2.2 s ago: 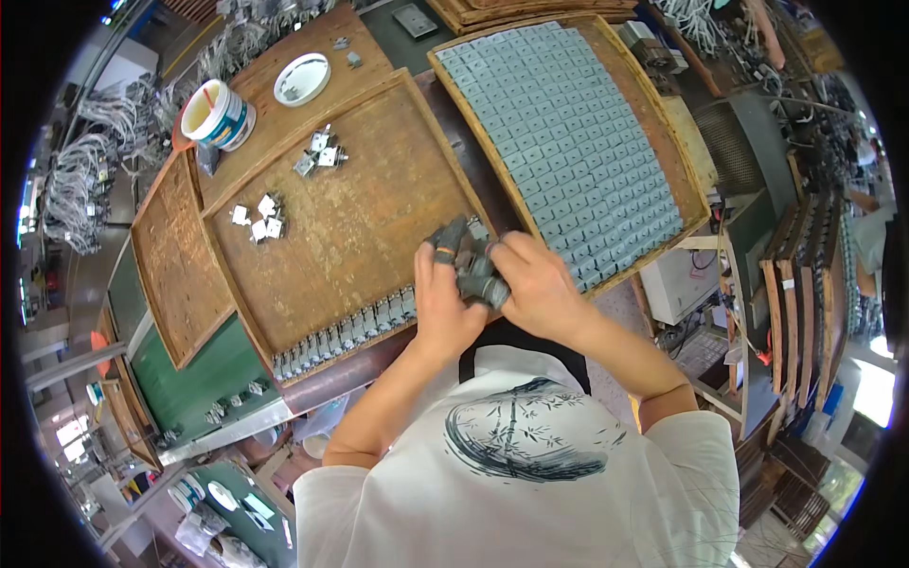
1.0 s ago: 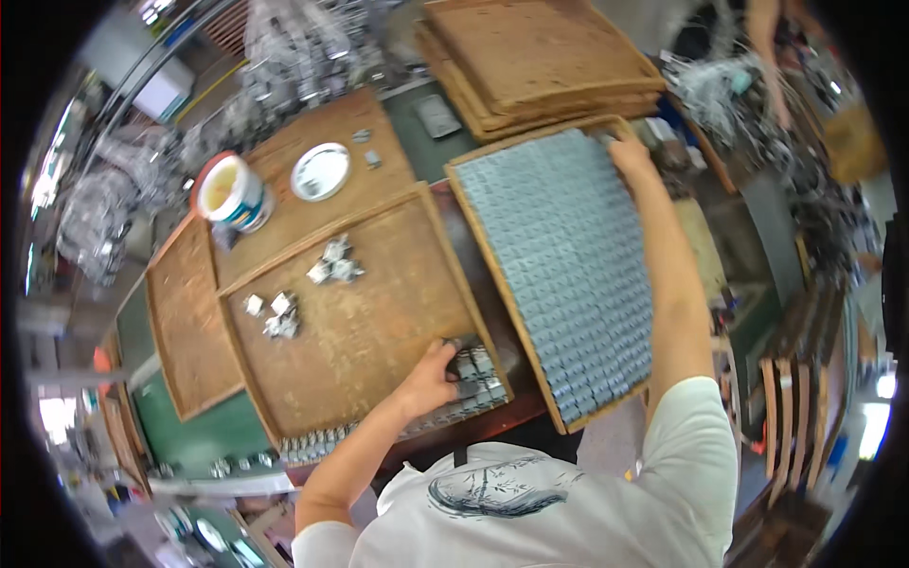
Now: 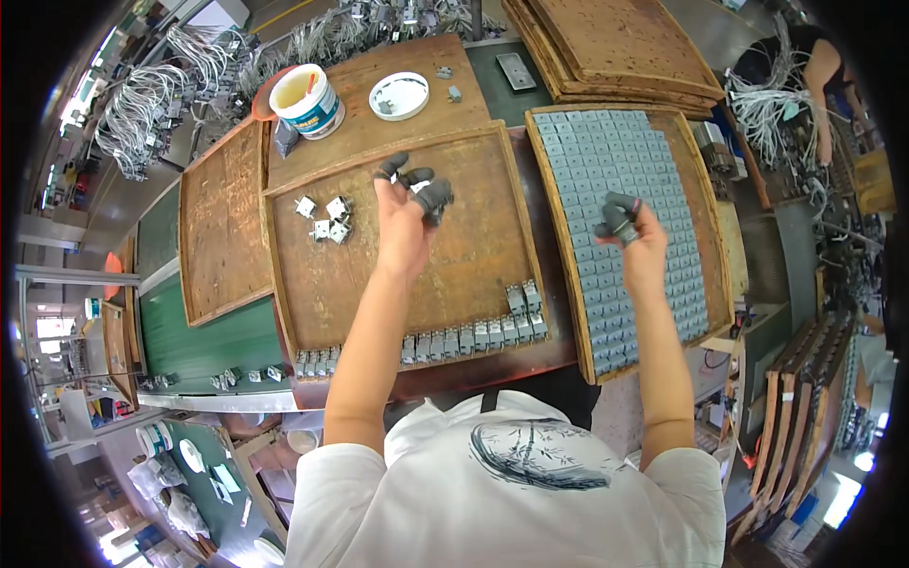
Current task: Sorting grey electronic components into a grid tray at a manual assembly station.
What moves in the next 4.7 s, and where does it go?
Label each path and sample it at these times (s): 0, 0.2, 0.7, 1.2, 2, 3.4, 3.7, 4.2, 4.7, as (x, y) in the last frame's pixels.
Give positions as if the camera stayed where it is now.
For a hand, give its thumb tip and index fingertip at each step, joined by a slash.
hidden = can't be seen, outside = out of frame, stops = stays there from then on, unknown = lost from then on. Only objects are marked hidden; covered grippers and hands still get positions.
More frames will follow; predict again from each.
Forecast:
metal switch body: (422, 190) (458, 257) (512, 322) (524, 336) (532, 345) (502, 299) stops
metal switch body: (418, 185) (418, 185) (418, 185) (418, 185) (418, 185) (419, 180) (448, 201) (489, 330) (517, 331)
grey square cover: (618, 216) (569, 266) (534, 321) hidden hidden hidden hidden hidden hidden
grey square cover: hidden hidden hidden hidden hidden (659, 138) (593, 231) (524, 325) (528, 325)
left hand: (436, 182)/(418, 164) (462, 256)/(459, 231) (507, 335)/(513, 298) (525, 355)/(525, 302) (537, 366)/(545, 319) (408, 200)/(404, 180) (443, 222)/(446, 195) (483, 341)/(493, 307) (507, 353)/(515, 303)
right hand: (609, 213)/(609, 196) (559, 277)/(563, 245) (545, 332)/(549, 307) (528, 354)/(545, 326) (523, 363)/(544, 349) (666, 136)/(662, 124) (583, 227)/(581, 213) (528, 338)/(540, 312) (541, 335)/(543, 317)

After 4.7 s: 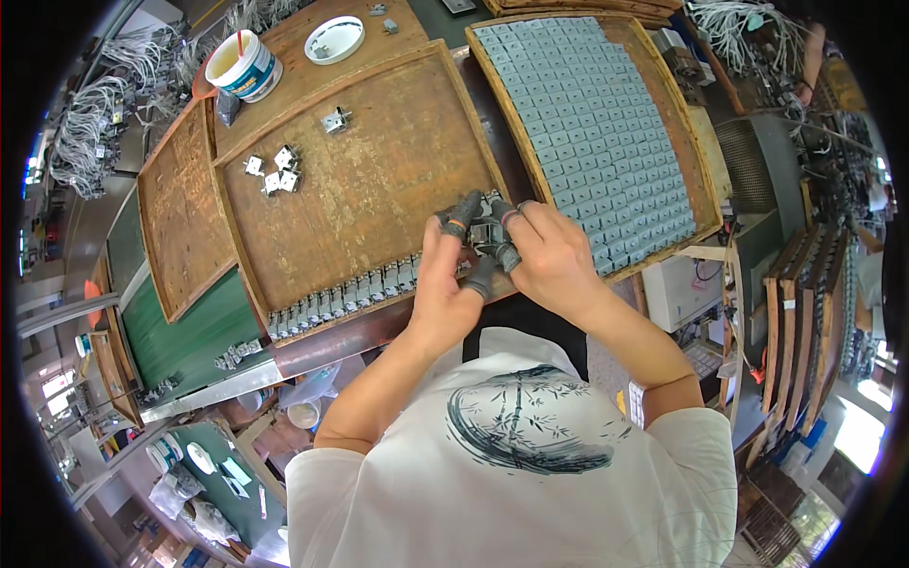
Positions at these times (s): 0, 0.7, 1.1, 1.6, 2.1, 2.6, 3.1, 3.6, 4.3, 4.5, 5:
metal switch body: (481, 233) (495, 247) (448, 222) stops
metal switch body: (335, 121) (335, 121) (335, 121) (335, 121) (345, 120) (426, 207) (467, 252) (502, 274) (429, 236) (423, 218) (438, 223)
grey square cover: hidden hidden hidden (637, 54) (606, 114) (509, 208) (487, 247) hidden hidden hidden hidden
left hand: (480, 269)/(479, 210) (477, 268)/(484, 222) (447, 242)/(451, 213) (453, 246)/(460, 202) (346, 132)/(330, 122) (436, 215)/(429, 181) (466, 276)/(475, 227) (489, 302)/(502, 237) (440, 256)/(444, 215) (421, 238)/(427, 209) (420, 235)/(422, 202)
right hand: (514, 244)/(512, 222) (512, 254)/(517, 233) (652, 75)/(647, 69) (643, 53)/(638, 47) (601, 107)/(598, 96) (508, 220)/(511, 192) (509, 254)/(499, 235) (502, 290)/(514, 252) (530, 240)/(527, 217) (627, 130)/(617, 126) (638, 67)/(636, 62)

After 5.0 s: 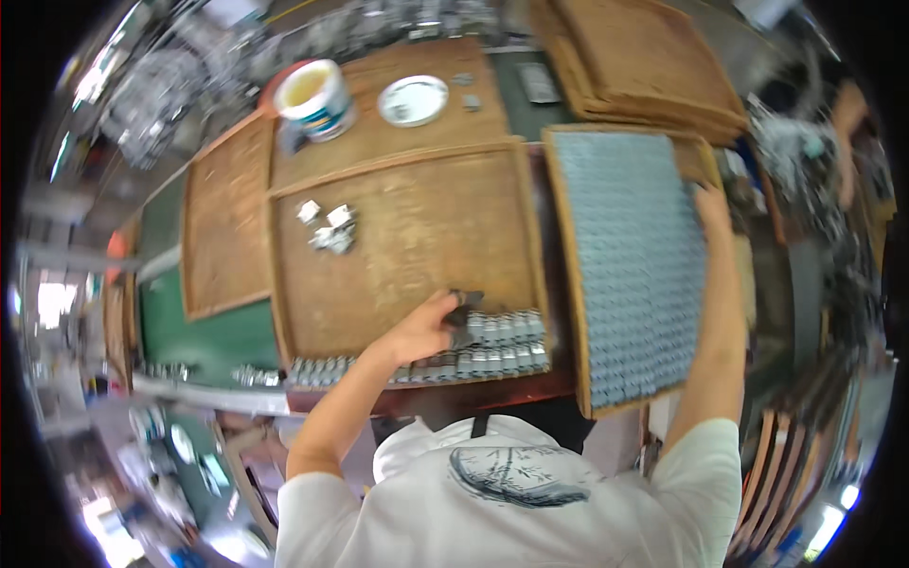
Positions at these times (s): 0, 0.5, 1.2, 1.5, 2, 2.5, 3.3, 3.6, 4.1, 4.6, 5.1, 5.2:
metal switch body: (341, 241) (339, 243) (373, 264) (446, 334) (493, 388) (508, 397) (456, 325) stops
metal switch body: (322, 239) (322, 239) (322, 239) (322, 239) (322, 239) (322, 239) (322, 239) (322, 239) (328, 240) (418, 334) (453, 379) (454, 384)
grey square cover: (696, 189) (707, 181) (608, 271) (519, 343) (514, 378) hidden hidden hidden hidden hidden hidden hidden
grey square cover: hidden hidden hidden hidden hidden hidden (703, 229) (703, 205) (718, 190) (640, 273) (491, 373) (482, 381)
left hand: (453, 327)/(462, 295) (342, 258)/(335, 247) (382, 265)/(368, 249) (454, 337)/(449, 303) (478, 392)/(496, 357) (505, 405)/(513, 360) (436, 338)/(459, 310) (408, 318)/(423, 290) (336, 243)/(323, 236) (413, 321)/(417, 299) (444, 353)/(451, 357) (452, 358)/(456, 359)
right hand: (693, 187)/(692, 179) (706, 180)/(708, 167) (605, 268)/(604, 246) (517, 353)/(524, 322) (520, 386)/(526, 368) (505, 408)/(523, 384) (704, 230)/(702, 218) (694, 197)/(692, 188) (718, 192)/(718, 182) (639, 269)/(637, 251) (502, 382)/(505, 363) (502, 386)/(497, 369)

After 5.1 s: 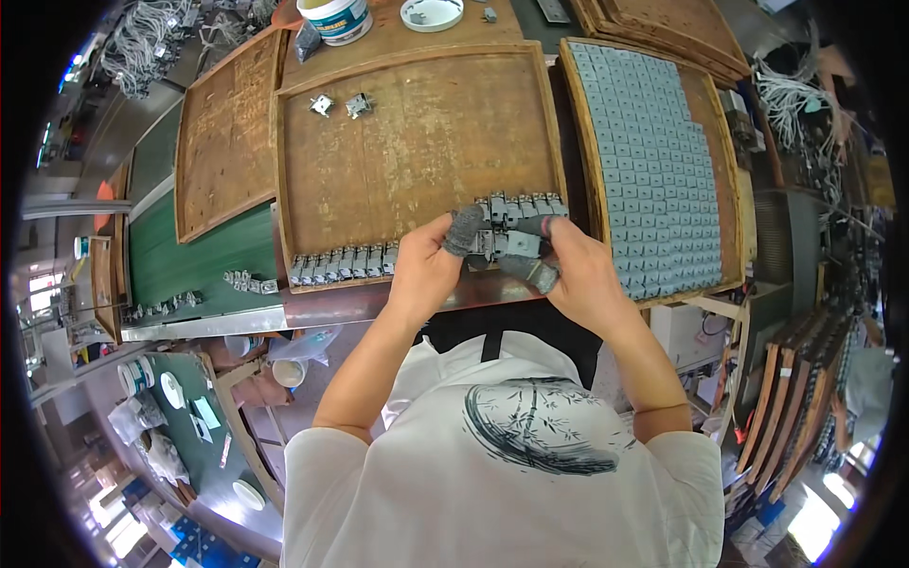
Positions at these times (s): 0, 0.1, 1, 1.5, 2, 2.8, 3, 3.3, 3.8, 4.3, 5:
metal switch body: (486, 244) (486, 249) (514, 264) (535, 242) (514, 196) (467, 213) stops
bunch of metal switch bodies: (243, 281) (243, 281) (243, 281) (243, 281) (243, 281) (243, 281) (243, 281) (241, 262) (231, 249) (305, 118) (316, 124)
metal switch body: (268, 287) (268, 287) (268, 287) (268, 287) (268, 287) (268, 287) (268, 287) (268, 287) (268, 287) (268, 287) (250, 278)
grey square cover: hidden hidden hidden hidden hidden (717, 139) (740, 128) (696, 146) (685, 179) (643, 174) (551, 206)
left hand: (475, 219)/(477, 232) (483, 225)/(483, 235) (528, 276)/(530, 201) (544, 262)/(538, 193) (503, 212)/(513, 173) (431, 219)/(437, 183) (291, 233)/(263, 227) (264, 249)/(236, 259) (241, 240)/(228, 241) (334, 129)/(309, 118) (263, 276)/(254, 266)
right hand: (533, 256)/(538, 230) (535, 258)/(533, 233) (523, 274)/(547, 243) (527, 267)/(548, 253) (608, 181)/(608, 168) (717, 133)/(717, 131) (735, 126)/(737, 116) (700, 142)/(698, 129) (689, 177)/(684, 161) (652, 170)/(641, 150) (547, 199)/(544, 178)

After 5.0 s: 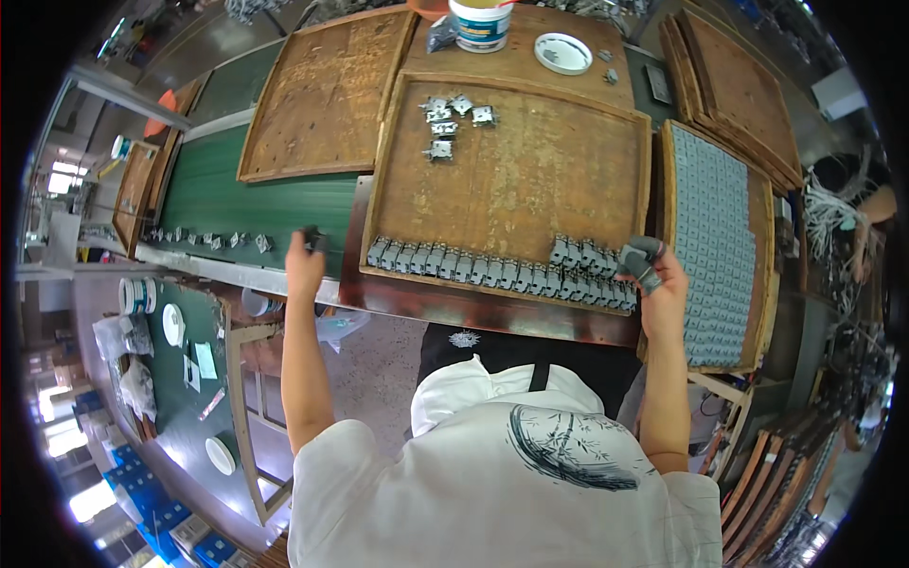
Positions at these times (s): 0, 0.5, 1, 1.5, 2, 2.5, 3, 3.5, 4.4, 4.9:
metal switch body: (313, 239) (575, 273) (615, 298) (612, 296) (620, 296) (531, 238) (546, 246) stops
metal switch body: (440, 149) (440, 149) (440, 149) (440, 149) (440, 149) (440, 149) (441, 150) (466, 175) (596, 301) (601, 299)
grey square cover: (635, 263) (608, 295) (619, 304) hidden hidden hidden hidden hidden hidden hidden
grey square cover: hidden hidden hidden hidden hidden (748, 241) (773, 236) (700, 250) (608, 309) hidden
left hand: (323, 241)/(315, 228) (561, 290)/(569, 255) (587, 312)/(610, 282) (587, 311)/(612, 260) (586, 308)/(602, 276) (503, 249)/(521, 230) (437, 166)/(431, 152) (473, 188)/(467, 172) (586, 317)/(601, 284) (595, 316)/(615, 263)
right hand: (635, 256)/(635, 237) (600, 307)/(615, 289) (632, 322)/(639, 299) (610, 313)/(625, 294) (622, 303)/(628, 290) (744, 238)/(745, 232) (770, 237)/(773, 227) (698, 245)/(699, 229) (608, 321)/(625, 300) (601, 318)/(616, 299)

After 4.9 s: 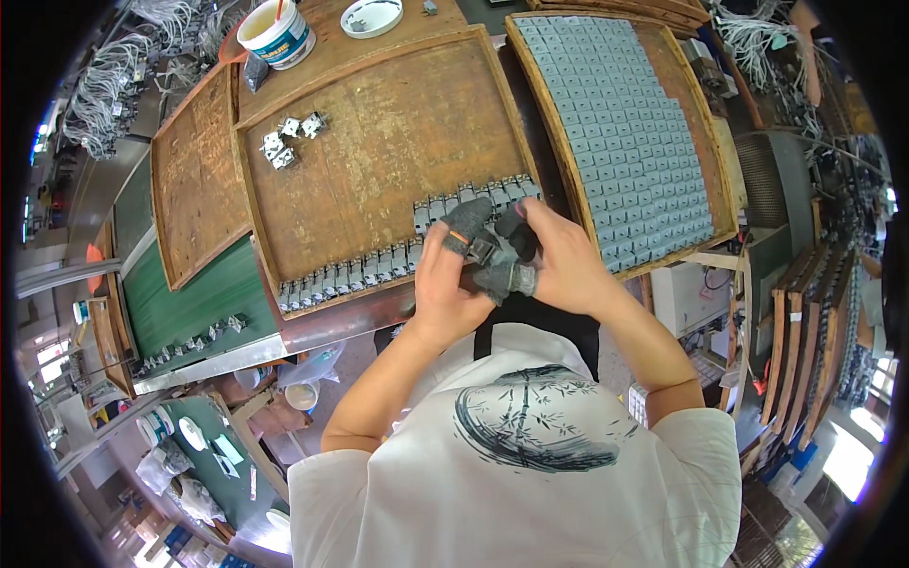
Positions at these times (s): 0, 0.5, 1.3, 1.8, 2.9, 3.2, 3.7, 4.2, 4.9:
metal switch body: (483, 251) (459, 220) (407, 220) stops
metal switch body: (283, 158) (283, 158) (283, 158) (285, 152) (475, 249) (484, 242) (502, 260) (361, 228) (414, 217)
grey square cover: hidden hidden (689, 110) (698, 91) (501, 245) hidden hidden hidden hidden
left hand: (496, 267)/(479, 206) (463, 248)/(469, 205) (338, 177)/(320, 166) (297, 172)/(297, 164) (472, 269)/(476, 228) (485, 275)/(478, 217) (505, 279)/(507, 221) (352, 239)/(365, 208) (261, 296)/(249, 292)
right hand: (500, 268)/(511, 239) (555, 206)/(555, 187) (685, 107)/(678, 101) (698, 90)/(693, 80) (515, 256)/(517, 230) (509, 257)/(511, 232) (504, 275)/(517, 256) (682, 118)/(682, 111) (687, 111)/(679, 97)

